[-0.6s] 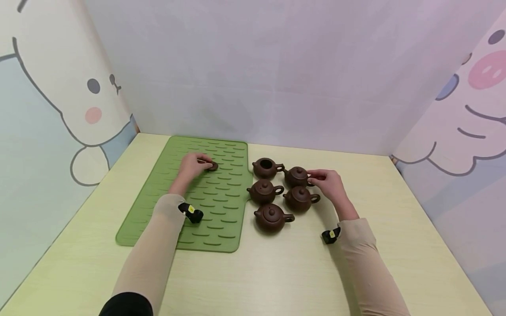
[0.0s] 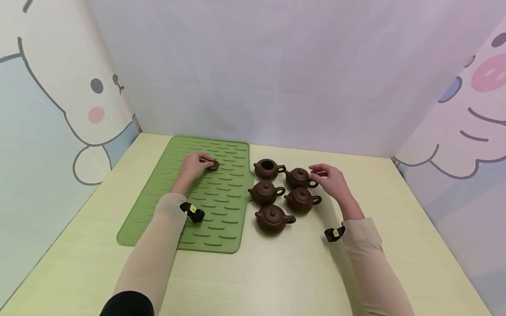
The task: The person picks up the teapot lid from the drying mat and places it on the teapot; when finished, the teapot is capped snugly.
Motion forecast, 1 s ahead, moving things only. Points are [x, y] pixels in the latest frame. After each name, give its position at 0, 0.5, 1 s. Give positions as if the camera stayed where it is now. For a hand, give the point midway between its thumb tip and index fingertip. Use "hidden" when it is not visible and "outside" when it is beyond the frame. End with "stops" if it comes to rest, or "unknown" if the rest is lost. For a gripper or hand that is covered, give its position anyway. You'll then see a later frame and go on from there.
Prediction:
small brown teapot lid: [213, 165] [219, 160] [234, 157]
left hand: [211, 162] [217, 157] [233, 154]
right hand: [312, 171] [303, 165] [293, 165]

